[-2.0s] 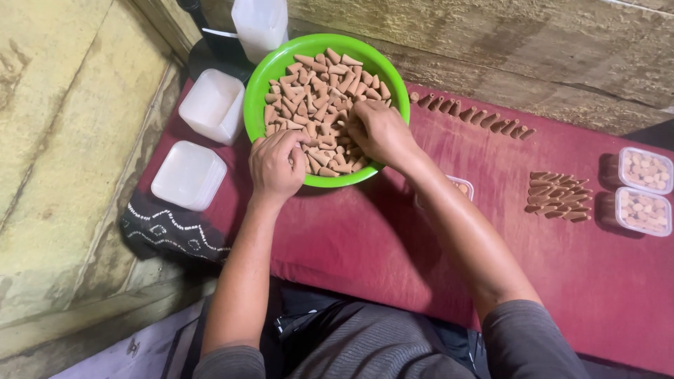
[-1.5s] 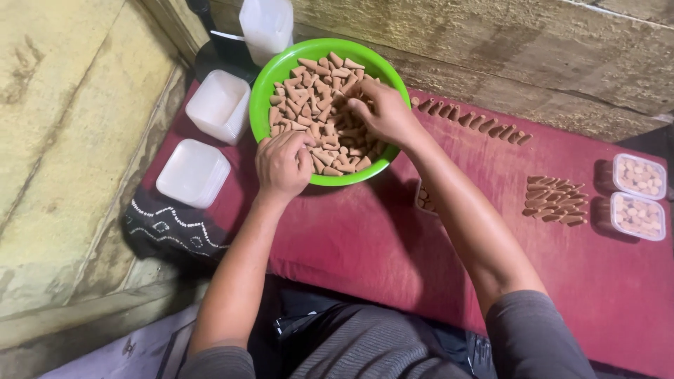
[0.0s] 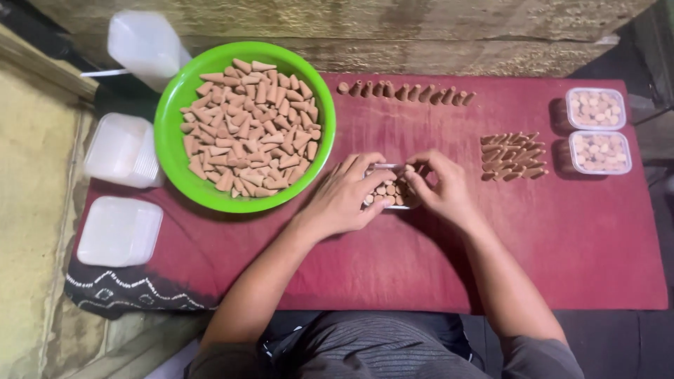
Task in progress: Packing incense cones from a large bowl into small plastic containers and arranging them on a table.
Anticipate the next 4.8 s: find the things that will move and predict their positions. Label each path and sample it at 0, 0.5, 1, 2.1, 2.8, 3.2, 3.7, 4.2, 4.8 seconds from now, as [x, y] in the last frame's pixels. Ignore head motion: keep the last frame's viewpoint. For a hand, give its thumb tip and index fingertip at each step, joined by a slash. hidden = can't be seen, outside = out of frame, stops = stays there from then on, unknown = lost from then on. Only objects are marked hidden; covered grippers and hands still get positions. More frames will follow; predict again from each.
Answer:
small clear plastic container of incense cones: [390, 187] [391, 174] [388, 174] [390, 173] [392, 170] [397, 172] [395, 172] [394, 172] [395, 162]
left hand: [385, 203]/[392, 177] [373, 213]/[370, 178] [375, 215]/[376, 174] [378, 209]/[386, 174] [373, 205]/[389, 173] [379, 197]/[390, 174] [376, 202]/[393, 171] [377, 194]/[377, 144] [390, 192]/[380, 161]
right hand: [407, 173]/[407, 160] [398, 184]/[400, 178] [398, 183]/[403, 179] [402, 179]/[403, 174] [396, 178]/[401, 143] [398, 180]/[400, 156] [391, 181]/[392, 162] [389, 185]/[389, 164] [395, 170]/[402, 157]

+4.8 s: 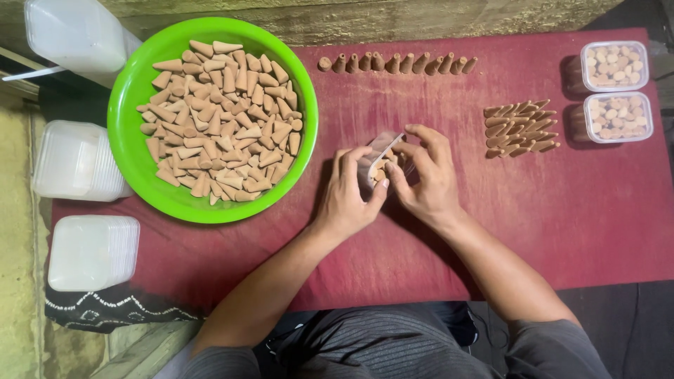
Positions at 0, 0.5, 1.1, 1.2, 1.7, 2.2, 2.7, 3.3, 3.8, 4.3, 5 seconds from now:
small clear plastic container of incense cones: [388, 164] [390, 166] [381, 165] [383, 167] [383, 170] [381, 171] [379, 173] [379, 173] [384, 173] [373, 168] [373, 168]
tan incense cone: hidden [397, 152] hidden hidden hidden [424, 142] [388, 158] [376, 159] [407, 149] [392, 156] hidden
left hand: [385, 184]/[371, 150] [384, 181]/[369, 152] [370, 177]/[362, 145] [370, 178]/[365, 143] [383, 174]/[369, 150] [380, 171]/[366, 147] [379, 171]/[369, 147] [378, 171]/[369, 148] [380, 170]/[370, 148] [352, 213]/[341, 170] [184, 202]/[198, 196]
right hand: [389, 161]/[396, 145] [406, 151]/[415, 143] [420, 153]/[418, 142] [395, 166]/[411, 121] [384, 165]/[388, 138] [435, 141]/[424, 124] [391, 158]/[397, 152] [381, 159]/[383, 159] [414, 151]/[419, 148] [397, 135]/[394, 130] [258, 143]/[251, 128]

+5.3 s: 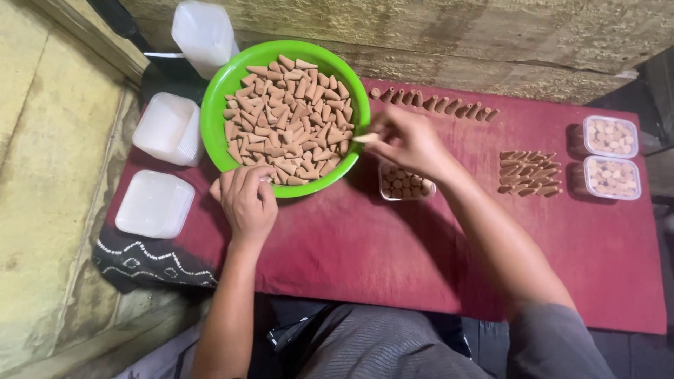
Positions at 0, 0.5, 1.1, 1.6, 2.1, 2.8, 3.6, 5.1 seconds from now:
small clear plastic container of incense cones: [406, 180] [410, 179] [407, 182] [405, 182] [405, 182] [405, 175] [404, 169] [403, 166]
tan incense cone: [365, 138] [423, 157] [417, 160] [416, 159] hidden hidden hidden hidden
left hand: [261, 177]/[275, 173] [407, 210]/[411, 166] [400, 201]/[409, 163] [403, 202]/[407, 164] [403, 201]/[404, 166] [393, 190]/[402, 143] [396, 189]/[400, 143] [391, 192]/[405, 138]
right hand: [363, 146]/[372, 133] [432, 151]/[432, 142] [422, 156]/[429, 150] [412, 161]/[421, 153] [412, 161]/[416, 155] [419, 180]/[417, 148] [407, 192]/[420, 142] [402, 187]/[413, 139]

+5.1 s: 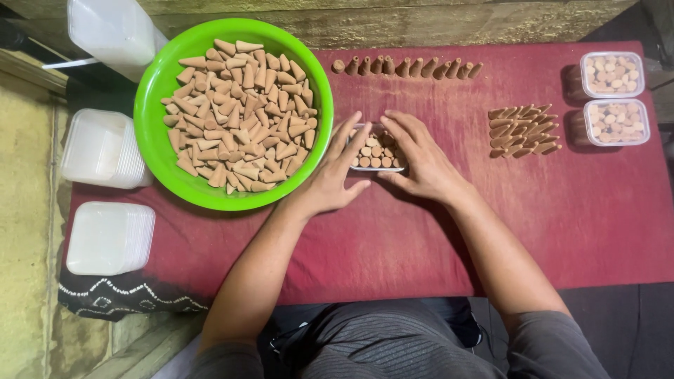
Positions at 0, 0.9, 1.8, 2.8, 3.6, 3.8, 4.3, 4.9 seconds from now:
small clear plastic container of incense cones: [378, 148] [380, 148] [380, 150] [379, 152] [378, 152] [378, 152] [379, 151] [387, 158]
left hand: [367, 182]/[371, 121] [360, 168]/[367, 139] [360, 175]/[375, 147] [355, 184]/[358, 136] [355, 185]/[358, 136] [354, 185]/[358, 136] [355, 184]/[358, 135] [363, 180]/[364, 125]
right hand: [379, 174]/[382, 120] [392, 170]/[394, 127] [396, 172]/[394, 141] [400, 173]/[400, 138] [401, 171]/[400, 137] [400, 172]/[399, 138] [400, 174]/[400, 140] [397, 177]/[412, 128]

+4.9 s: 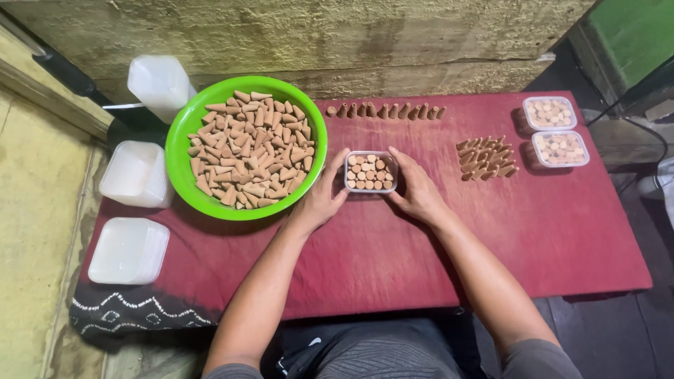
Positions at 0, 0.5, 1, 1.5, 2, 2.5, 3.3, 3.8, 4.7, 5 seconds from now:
small clear plastic container of incense cones: [371, 172] [374, 192] [374, 197] [370, 192] [371, 186] [373, 193] [364, 199] [365, 207] [359, 197] [358, 196]
left hand: [351, 189]/[349, 140] [366, 210]/[363, 173] [369, 216]/[366, 178] [358, 191]/[356, 177] [350, 203]/[359, 180] [355, 216]/[361, 166] [364, 192]/[360, 169] [361, 188]/[360, 183] [359, 204]/[360, 179] [347, 199]/[349, 184]
right hand: [382, 191]/[389, 148] [376, 205]/[384, 170] [381, 216]/[383, 175] [384, 189]/[373, 176] [385, 201]/[374, 172] [396, 183]/[384, 167] [380, 188]/[373, 172] [378, 187]/[367, 176] [378, 191]/[369, 177] [386, 185]/[379, 168]

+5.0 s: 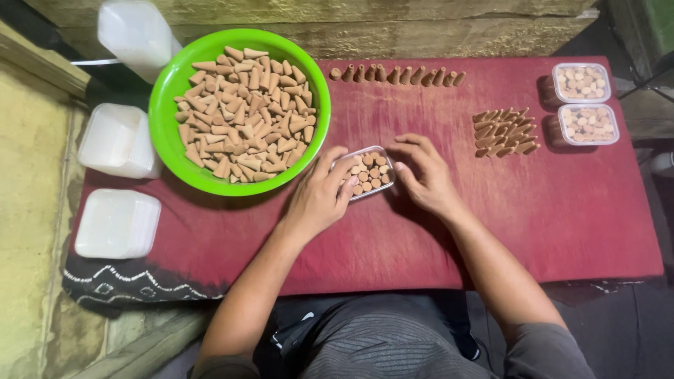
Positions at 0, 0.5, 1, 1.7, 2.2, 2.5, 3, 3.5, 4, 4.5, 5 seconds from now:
tan incense cone: hidden hidden hidden [373, 142] [391, 140] [377, 147] [360, 154] [368, 157] hidden hidden hidden
left hand: [353, 179]/[357, 162] [198, 178]/[213, 155] [200, 170]/[215, 155] [229, 150]/[241, 143] [377, 195]/[368, 158] [376, 194]/[372, 165] [375, 196]/[370, 166] [372, 197]/[362, 154] [365, 206]/[367, 149] [369, 186]/[379, 161] [374, 187]/[376, 156]
right hand: [398, 164]/[391, 146] [347, 133]/[346, 137] [245, 73]/[240, 71] [373, 150]/[368, 134] [398, 142]/[400, 122] [383, 149]/[380, 139] [373, 150]/[367, 153] [376, 163]/[372, 164] [383, 157]/[379, 137] [384, 166]/[373, 138] [380, 152]/[370, 144]

